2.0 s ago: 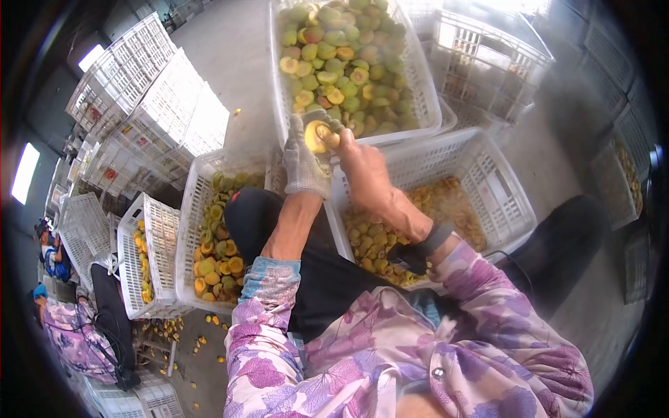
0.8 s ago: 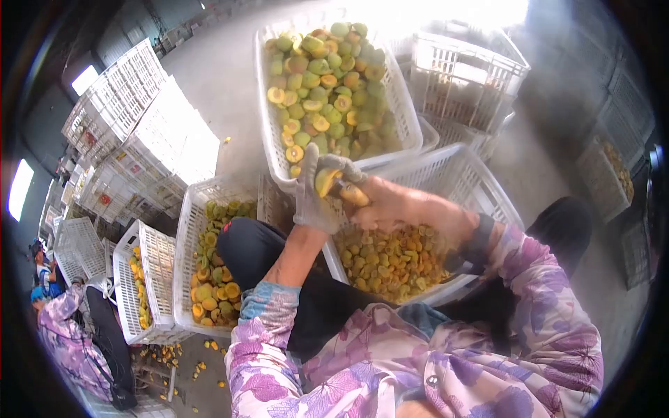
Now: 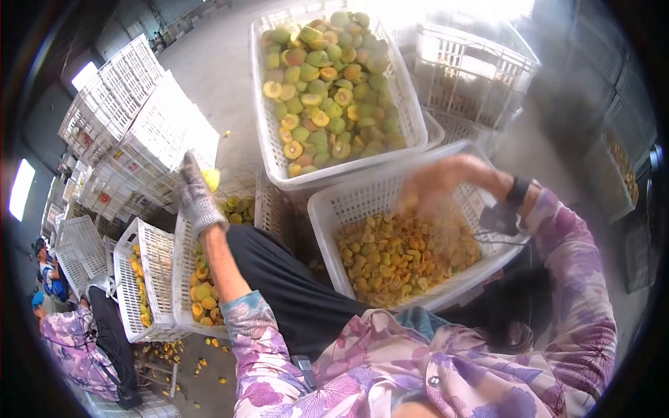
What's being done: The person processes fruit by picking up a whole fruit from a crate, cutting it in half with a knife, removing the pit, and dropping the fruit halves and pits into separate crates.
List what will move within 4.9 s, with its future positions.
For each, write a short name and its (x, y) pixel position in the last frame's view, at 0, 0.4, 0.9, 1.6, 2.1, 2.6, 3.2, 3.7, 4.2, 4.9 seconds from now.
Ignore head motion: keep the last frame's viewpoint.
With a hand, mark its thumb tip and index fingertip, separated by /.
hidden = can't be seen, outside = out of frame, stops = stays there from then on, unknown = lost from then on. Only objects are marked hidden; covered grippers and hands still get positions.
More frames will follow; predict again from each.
wooden-handled pitting knife: (408, 203) (334, 84) (363, 94) (308, 154) (299, 169) (313, 181) (360, 228) (340, 181) (316, 127) (288, 179)
yellow-green peach half: hidden hidden (338, 102) (288, 157) (286, 161) (294, 175) (269, 179) hidden hidden hidden
yellow-green peach half: hidden hidden hidden hidden hidden hidden hidden hidden (286, 156) (275, 174)
left hand: (191, 157)/(190, 162) (254, 150)/(263, 148) (269, 146)/(287, 140) (270, 151)/(291, 143) (261, 155)/(288, 150) (261, 154)/(292, 157) (240, 151)/(264, 161) (253, 146)/(259, 143) (266, 143)/(286, 133) (245, 154)/(270, 158)
right hand: (419, 207)/(410, 203) (329, 97)/(335, 95) (348, 106)/(355, 111) (325, 172)/(325, 158) (317, 190)/(297, 162) (323, 195)/(321, 187) (391, 238)/(375, 228) (338, 136)/(328, 128) (314, 148)/(311, 132) (299, 190)/(299, 179)

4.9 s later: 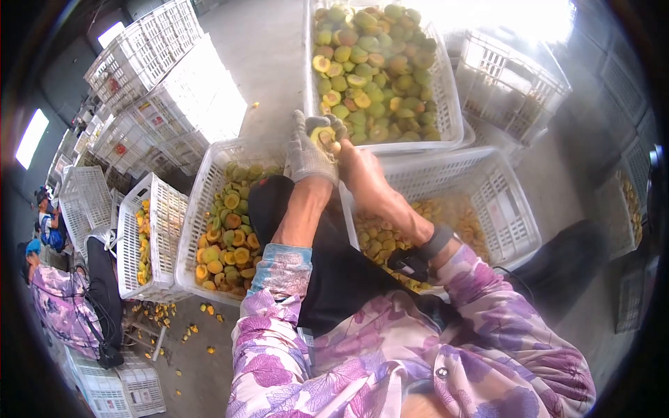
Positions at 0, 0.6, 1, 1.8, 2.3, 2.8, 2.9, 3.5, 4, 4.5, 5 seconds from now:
wooden-handled pitting knife: (333, 146) (421, 194) (398, 174) (345, 132) (338, 138) (360, 155) (367, 154) hidden hidden hidden (353, 97)
yellow-green peach half: hidden hidden hidden (313, 120) (326, 130) (342, 138) (353, 141) (327, 151) hidden hidden hidden
left hand: (296, 114)/(321, 121) (241, 114)/(247, 122) (287, 137)/(287, 119) (282, 99)/(318, 98) (304, 109)/(331, 114) (319, 103)/(350, 124) (337, 104)/(360, 132) (302, 126)/(325, 137) (301, 112)/(296, 113) (308, 115)/(314, 114) (314, 117)/(325, 117)
right hand: (342, 159)/(344, 148) (423, 175)/(417, 172) (379, 130)/(378, 130) (354, 151)/(352, 134) (347, 156)/(350, 141) (365, 174)/(361, 171) (375, 178)/(374, 175) (439, 218)/(426, 204) (346, 128)/(343, 125) (340, 139)/(339, 130) (343, 119)/(345, 105)

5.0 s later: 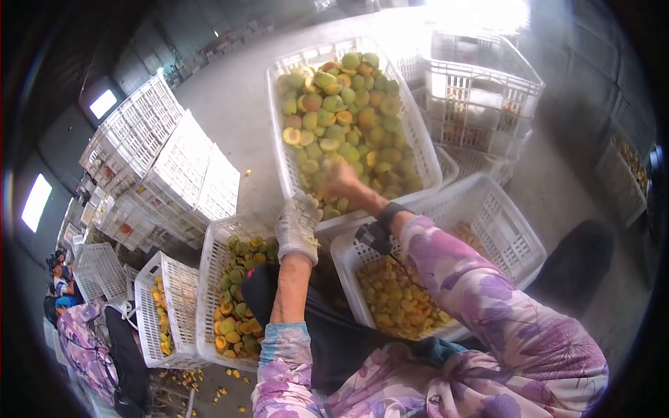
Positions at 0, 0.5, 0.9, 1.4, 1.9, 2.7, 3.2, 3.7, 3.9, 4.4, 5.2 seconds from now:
wooden-handled pitting knife: (327, 165) (338, 203) (331, 223) (324, 206) (316, 184) (319, 208) (315, 213) (331, 231) (339, 245) hidden hidden
orange peach half: hidden (305, 204) (254, 220) hidden hidden hidden hidden hidden hidden hidden hidden
yellow-green peach half: hidden hidden hidden hidden (307, 199) (306, 203) (304, 209) (320, 225) (331, 230) hidden hidden
left hand: (291, 198)/(303, 194) (284, 194)/(303, 186) (233, 201)/(252, 205) (269, 199)/(258, 193) (310, 194)/(314, 184) (283, 194)/(302, 186) (279, 198)/(304, 194) (295, 197)/(320, 213) (310, 196)/(333, 219) (232, 205)/(224, 205) (258, 208)/(264, 201)
right hand: (322, 190)/(321, 175) (342, 214)/(344, 203) (333, 229)/(334, 224) (335, 207)/(331, 202) (311, 205)/(319, 201) (329, 221)/(332, 214) (331, 228)/(331, 219) (342, 243)/(342, 236) (350, 270)/(353, 272) (401, 235)/(394, 233) (317, 206)/(318, 200)

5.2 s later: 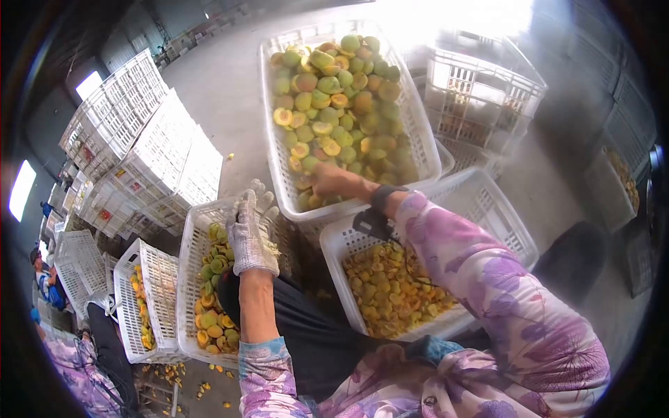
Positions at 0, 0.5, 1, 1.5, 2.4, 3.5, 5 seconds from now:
wooden-handled pitting knife: hidden (347, 159) (379, 146) (319, 141) hidden (318, 159) (318, 194)
small yellow peach piece: hidden (322, 185) (383, 270) hidden hidden hidden hidden
yellow peach half: hidden hidden hidden hidden hidden (317, 188) (304, 190)
left hand: (245, 193)/(251, 185) (300, 196)/(311, 181) (338, 208)/(338, 206) (294, 200)/(308, 197) (277, 190)/(294, 184) (317, 181)/(316, 173) (278, 176)/(300, 163)
right hand: (308, 193)/(309, 186) (335, 177)/(337, 176) (374, 163)/(375, 164) (331, 155)/(323, 143) (341, 140)/(347, 142) (328, 164)/(323, 172) (322, 211)/(327, 198)

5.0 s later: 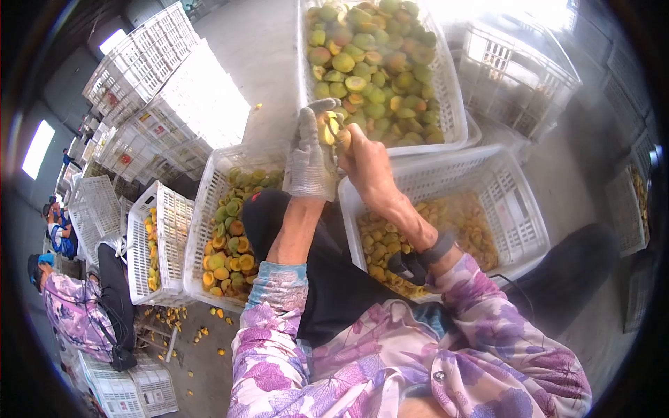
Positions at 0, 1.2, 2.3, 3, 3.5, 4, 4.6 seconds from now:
wooden-handled pitting knife: (343, 137) (337, 158) (366, 188) (332, 118) (336, 99) (333, 128) (318, 145)
yellow peach half: (329, 129) (324, 150) (356, 171) hidden hidden hidden hidden
yellow peach half: hidden hidden hidden hidden (322, 120) (299, 133) (305, 133)
left hand: (305, 111)/(329, 103) (299, 123)/(326, 135) (328, 118)/(352, 148) (260, 119)/(256, 113) (268, 129)/(289, 124) (278, 121)/(305, 113) (280, 118)/(307, 114)
right hand: (345, 154)/(351, 142) (352, 174)/(353, 168) (369, 215)/(373, 214) (332, 121)/(337, 119) (329, 124)/(334, 122) (344, 138)/(344, 131) (332, 163)/(332, 146)

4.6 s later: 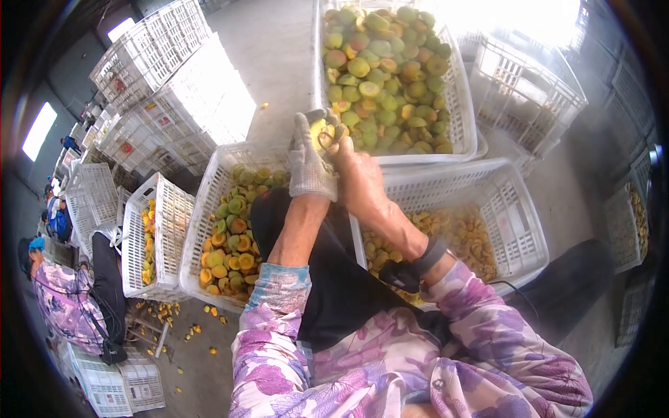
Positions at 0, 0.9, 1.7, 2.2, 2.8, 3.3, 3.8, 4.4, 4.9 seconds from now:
wooden-handled pitting knife: (333, 147) (333, 144) (336, 151) (341, 155) hidden hidden (361, 110) (349, 143) (348, 151)
yellow peach half: (322, 134) (314, 141) (321, 144) (331, 144) (294, 142) hidden hidden hidden hidden
peach pit: (325, 138) hidden (328, 143) (335, 147) (371, 221) hidden hidden hidden hidden
left hand: (298, 117)/(324, 115) (288, 120)/(317, 122) (292, 119)/(320, 129) (302, 126)/(332, 136) (268, 118)/(293, 124) (292, 124)/(293, 118) (338, 115)/(359, 110) (304, 113)/(341, 116) (317, 114)/(342, 126)
right hand: (346, 166)/(347, 149) (335, 159)/(340, 154) (354, 170)/(355, 154) (345, 169)/(352, 167) (443, 241)/(432, 228) (363, 124)/(358, 119) (358, 135)/(347, 126) (360, 155)/(365, 146) (361, 173)/(360, 154)

